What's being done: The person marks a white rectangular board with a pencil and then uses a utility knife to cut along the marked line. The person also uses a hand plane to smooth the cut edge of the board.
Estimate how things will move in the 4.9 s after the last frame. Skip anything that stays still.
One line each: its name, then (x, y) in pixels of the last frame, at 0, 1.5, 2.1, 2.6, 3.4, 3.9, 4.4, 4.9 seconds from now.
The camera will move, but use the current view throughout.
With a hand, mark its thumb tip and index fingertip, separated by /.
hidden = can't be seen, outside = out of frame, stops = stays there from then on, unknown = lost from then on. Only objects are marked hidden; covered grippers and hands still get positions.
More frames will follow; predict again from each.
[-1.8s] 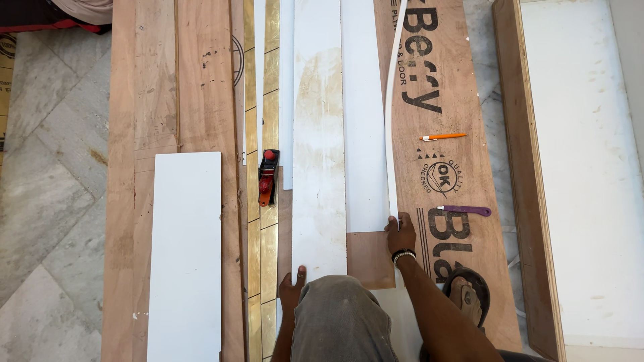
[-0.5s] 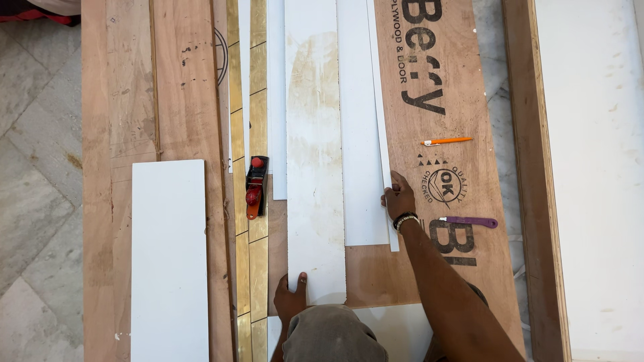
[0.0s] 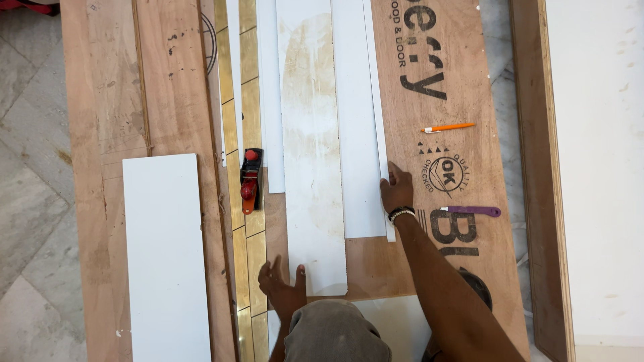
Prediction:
thin white laminate strip: (377, 106) (369, 135) (371, 81) (368, 70) (368, 96) (362, 130) (359, 132) (357, 137)
left hand: (304, 266)/(277, 256) (371, 204)/(361, 149) (375, 201)/(372, 146) (374, 201)/(374, 146) (371, 206)/(366, 147) (368, 212)/(358, 152) stops
right hand: (385, 178)/(393, 158) (372, 214)/(376, 197) (377, 210)/(377, 198) (375, 207)/(377, 195) (373, 214)/(376, 202) (371, 217)/(372, 210) stops

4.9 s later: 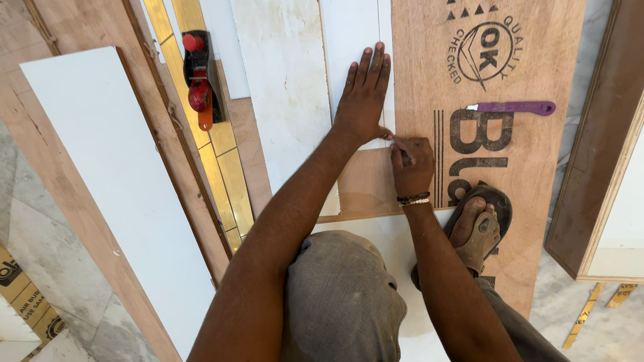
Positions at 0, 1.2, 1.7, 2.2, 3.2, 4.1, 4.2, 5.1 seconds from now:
thin white laminate strip: (385, 35) (373, 40) stops
orange mechanical pencil: hidden hidden (380, 153) (366, 153) (365, 139) (438, 140) (439, 140) (405, 144)
left hand: (391, 140)/(384, 55) (383, 127)/(376, 60) (384, 125)/(376, 60) (385, 126)/(376, 61) (383, 125)/(374, 60) (385, 131)/(380, 61) (384, 131)/(381, 60) (378, 129)/(365, 67)
right hand: (394, 147)/(395, 138) (475, 13)/(480, 19) (396, 164)/(398, 158) (371, 170)/(372, 155) (375, 160)/(377, 148) (386, 148)/(398, 149) (387, 148)/(398, 149) (380, 153)/(393, 156)

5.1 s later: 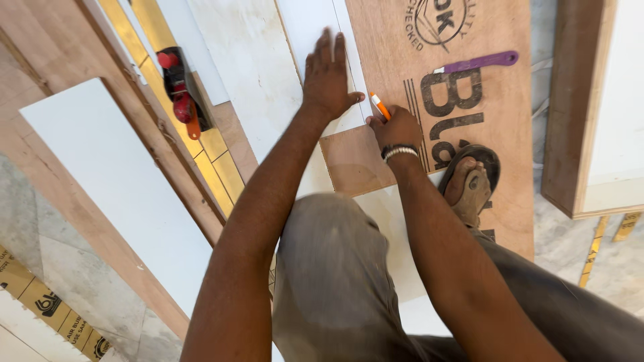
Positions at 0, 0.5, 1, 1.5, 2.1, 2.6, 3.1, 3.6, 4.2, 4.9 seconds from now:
thin white laminate strip: (352, 52) (352, 52) (352, 52) (352, 52) (352, 52) outside outside outside stops
orange mechanical pencil: (382, 109) (393, 102) (397, 120) (394, 102) outside outside outside outside hidden hidden
left hand: (363, 96)/(335, 32) (248, 139)/(224, 114) outside outside outside outside unknown
right hand: (370, 120)/(384, 120) (381, 125)/(401, 122) (382, 125)/(394, 123) (384, 58)/(389, 65) outside outside outside outside unknown

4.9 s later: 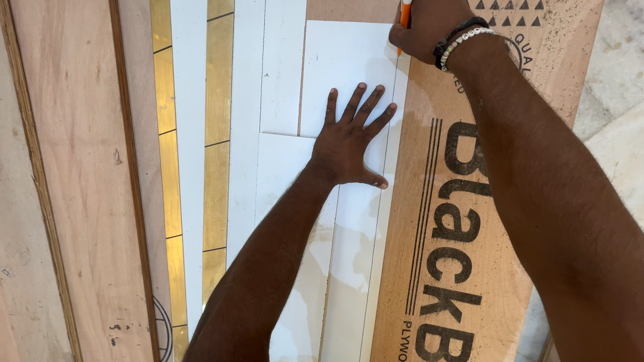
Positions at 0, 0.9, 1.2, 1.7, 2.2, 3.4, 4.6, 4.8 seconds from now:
thin white laminate strip: (378, 251) (378, 251) (378, 251) (378, 251) (378, 251) (378, 251) outside outside
orange mechanical pencil: (404, 18) (449, 52) (473, 311) (460, 326) outside hidden outside outside
left hand: (384, 194)/(392, 106) (386, 196)/(392, 109) (394, 195)/(398, 108) outside outside outside outside outside
right hand: (395, 31)/(416, 28) (431, 49)/(433, 43) (456, 305)/(466, 283) (444, 320)/(458, 302) outside outside outside outside

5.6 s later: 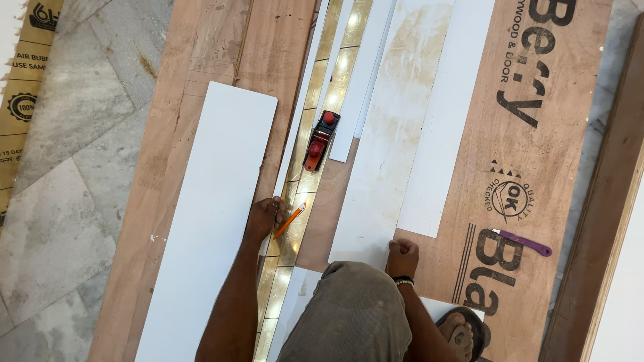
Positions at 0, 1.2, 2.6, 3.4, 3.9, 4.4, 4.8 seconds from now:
thin white laminate strip: (299, 111) (386, 44) stops
long white board with glue stains: (397, 111) (405, 109) (380, 119) (388, 135) (394, 128) (418, 87) (415, 82)
left hand: (277, 198)/(283, 211) (367, 201)/(356, 206) (414, 181)/(386, 133) (420, 194)/(395, 144) (419, 196)/(394, 146) (428, 185)/(397, 136) (441, 148)/(410, 98)
right hand: (391, 242)/(398, 243) (399, 217)/(388, 232) (409, 238)/(422, 221) (409, 232)/(419, 225) (406, 227)/(410, 229) (407, 224)/(410, 227) (409, 221)/(415, 228)

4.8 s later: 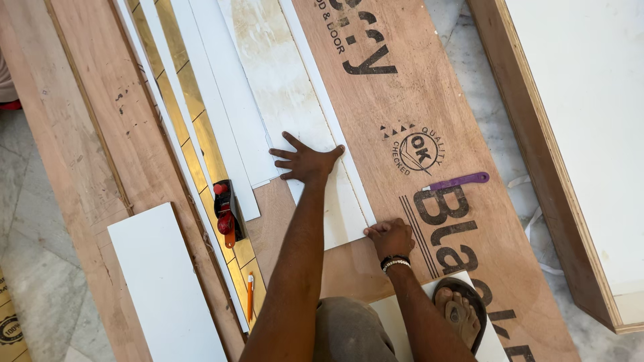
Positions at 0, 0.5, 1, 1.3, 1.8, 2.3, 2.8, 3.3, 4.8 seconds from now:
long white board with glue stains: (292, 96) (290, 99) (288, 100) (289, 98) (289, 128) (286, 128) (282, 123) (284, 117) (279, 88)
left hand: (343, 149)/(281, 134) (341, 150)/(279, 133) (339, 150)/(279, 134) (336, 141)/(276, 129) (326, 142)/(267, 128) (326, 141)/(266, 129) (323, 140)/(266, 130) (325, 140)/(267, 127) (338, 132)/(274, 123)
right hand: (365, 232)/(375, 233) (363, 231)/(371, 234) (359, 232)/(367, 235) (362, 242)/(370, 237) (361, 244)/(366, 238) (361, 241)/(364, 235) (361, 239)/(364, 234) (362, 238)/(364, 233) (472, 187)/(468, 169)

